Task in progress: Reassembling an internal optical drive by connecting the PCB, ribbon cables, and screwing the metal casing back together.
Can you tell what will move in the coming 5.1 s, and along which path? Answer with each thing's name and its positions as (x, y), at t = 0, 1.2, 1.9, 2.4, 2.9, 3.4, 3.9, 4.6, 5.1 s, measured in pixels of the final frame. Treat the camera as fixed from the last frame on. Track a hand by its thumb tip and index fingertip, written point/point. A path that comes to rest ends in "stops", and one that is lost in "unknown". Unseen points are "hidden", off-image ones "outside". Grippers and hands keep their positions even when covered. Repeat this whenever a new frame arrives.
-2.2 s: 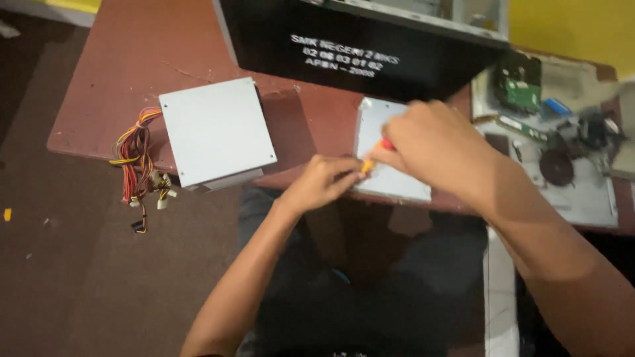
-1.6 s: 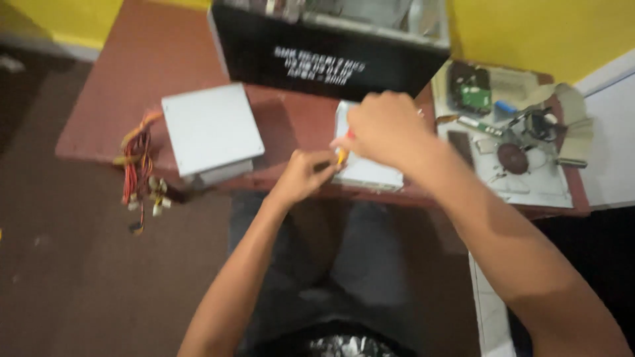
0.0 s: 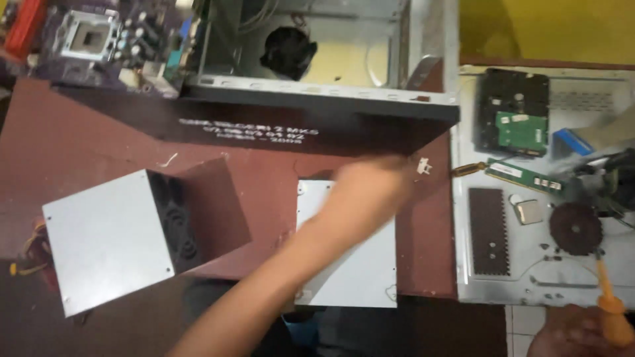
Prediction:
orange screwdriver with red cap: (611, 307) (430, 225) (312, 185) (288, 173) (280, 157) (278, 164) (280, 179) (326, 185) (552, 337)
left hand: (391, 197)/(394, 193) (287, 192)/(294, 185) (284, 191)/(290, 188) (290, 190)/(283, 192) (286, 189)/(292, 182) (283, 190)/(289, 193) (296, 187)/(295, 192) (326, 215)/(322, 180) (419, 190)/(425, 194)
right hand: (612, 326)/(619, 325) (435, 237)/(457, 206) (314, 192)/(327, 169) (270, 181)/(274, 144) (275, 179)/(279, 133) (287, 176)/(278, 154) (258, 160)/(298, 159) (329, 178)/(363, 179) outside

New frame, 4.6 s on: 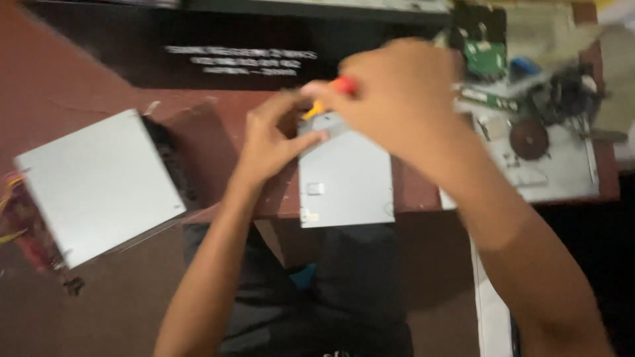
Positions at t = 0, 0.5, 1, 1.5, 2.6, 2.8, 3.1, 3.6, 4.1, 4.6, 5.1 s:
orange screwdriver with red cap: (322, 102) (520, 212) (531, 211) (531, 218) (507, 120) (486, 96) (461, 89) (450, 83) (442, 89) (417, 93) (414, 94)
left hand: (324, 133)/(316, 102) (394, 120)/(400, 124) (363, 109)/(370, 113) (381, 114)/(390, 119) (381, 117)/(400, 110) (382, 123)/(391, 117) (382, 119)/(391, 114) (384, 119)/(386, 116) (398, 118)/(403, 110) (402, 123)/(394, 114) (401, 118)/(394, 118)
right hand: (326, 92)/(355, 94) (558, 219)/(530, 236) (550, 224)/(529, 239) (551, 224)/(525, 247) (515, 133)/(513, 121) (493, 111)/(487, 97) (466, 105)/(461, 93) (455, 103)/(451, 90) (410, 99)/(447, 96) (395, 95)/(469, 94) (401, 87)/(448, 84)

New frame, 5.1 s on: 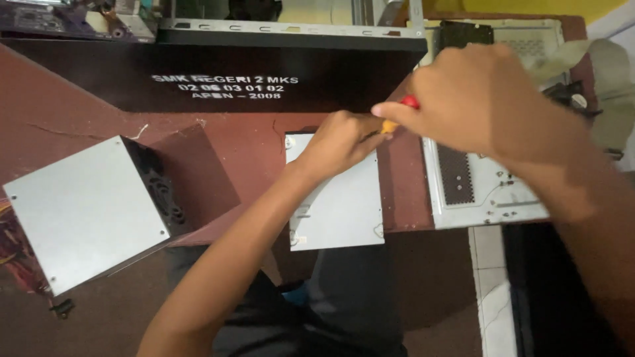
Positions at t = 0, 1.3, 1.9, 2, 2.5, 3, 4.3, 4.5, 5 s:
orange screwdriver with red cap: (394, 119) (413, 190) (409, 187) (409, 187) (401, 177) (405, 176) (319, 218) (318, 219) (310, 217)
silver metal drive cover plate: (336, 193) (326, 196) (233, 181) (230, 184) (198, 178) (184, 179) (228, 199) stops
left hand: (386, 139)/(380, 138) (332, 256)/(340, 214) (279, 239)/(262, 198) (279, 239)/(267, 196) (223, 234)/(233, 198) (228, 234)/(224, 204) (302, 226)/(309, 226) stops
right hand: (383, 110)/(430, 108) (422, 199)/(433, 195) (342, 269)/(347, 252) (350, 259)/(356, 243) (392, 204)/(402, 181) (405, 190)/(407, 174) (311, 212)/(324, 199) (310, 211)/(322, 200) (291, 220)/(305, 208)

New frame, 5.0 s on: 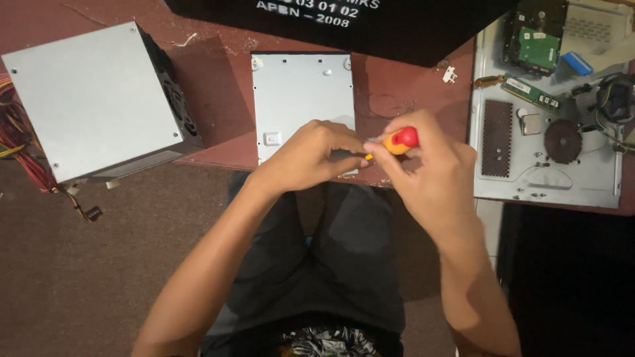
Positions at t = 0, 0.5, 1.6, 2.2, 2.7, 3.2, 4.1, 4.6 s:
orange screwdriver with red cap: (395, 144) (376, 143) (537, 181) (439, 46) (386, 16) (373, 19) (398, 42) (575, 181)
left hand: (364, 164)/(373, 162) (375, 163)/(360, 155) (355, 154)/(363, 160) (360, 68)/(385, 56) (364, 59)/(357, 64) (364, 59)/(347, 62) (350, 63)/(347, 70) (346, 67)/(356, 63)
right hand: (367, 148)/(389, 136) (381, 149)/(400, 142) (580, 182)/(560, 173) (452, 23)/(468, 17) outside (375, 21)/(377, 16) (401, 48)/(399, 36) (593, 187)/(602, 195)

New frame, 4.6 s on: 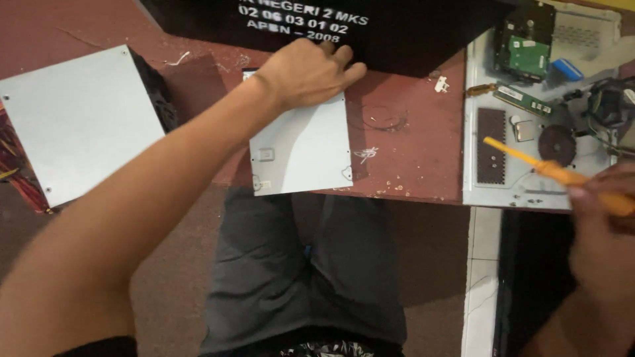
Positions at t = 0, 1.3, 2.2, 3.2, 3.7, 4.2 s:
orange screwdriver with red cap: (561, 175) (309, 39) (266, 44) (396, 53) (462, 57) (541, 213)
left hand: (337, 72)/(346, 68) (287, 77)/(293, 75) (263, 69)/(255, 74) (257, 81)/(264, 80) (259, 77)/(261, 78) (376, 79)/(374, 78)
right hand: (578, 180)/(587, 188) (295, 36)/(304, 13) (268, 33)/(287, 45) unknown

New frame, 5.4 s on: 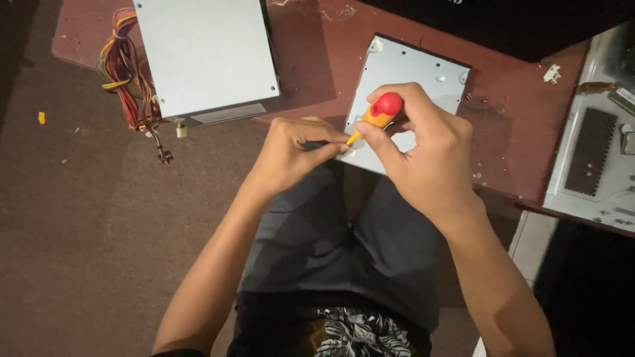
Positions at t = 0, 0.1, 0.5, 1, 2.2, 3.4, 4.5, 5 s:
orange screwdriver with red cap: (374, 117) (373, 115) (369, 115) hidden (500, 161) (543, 165) (568, 165) (568, 165)
silver metal drive cover plate: (407, 89) (407, 89) (407, 89) (407, 89) (407, 89) (423, 114) (451, 85) outside
optical drive body with green circuit board: hidden hidden hidden hidden hidden hidden (400, 151) (420, 106)
left hand: (347, 147)/(350, 143) (345, 147)/(349, 143) (345, 148)/(349, 144) (351, 150)/(349, 155) (343, 151)/(342, 152) (407, 193)/(442, 133) (448, 109)/(478, 100) outside
right hand: (362, 116)/(374, 109) (361, 117)/(375, 110) (354, 117)/(369, 110) (363, 158)/(343, 160) (515, 171)/(514, 160) (535, 186)/(542, 176) (426, 183)/(453, 155) (515, 199)/(521, 184)

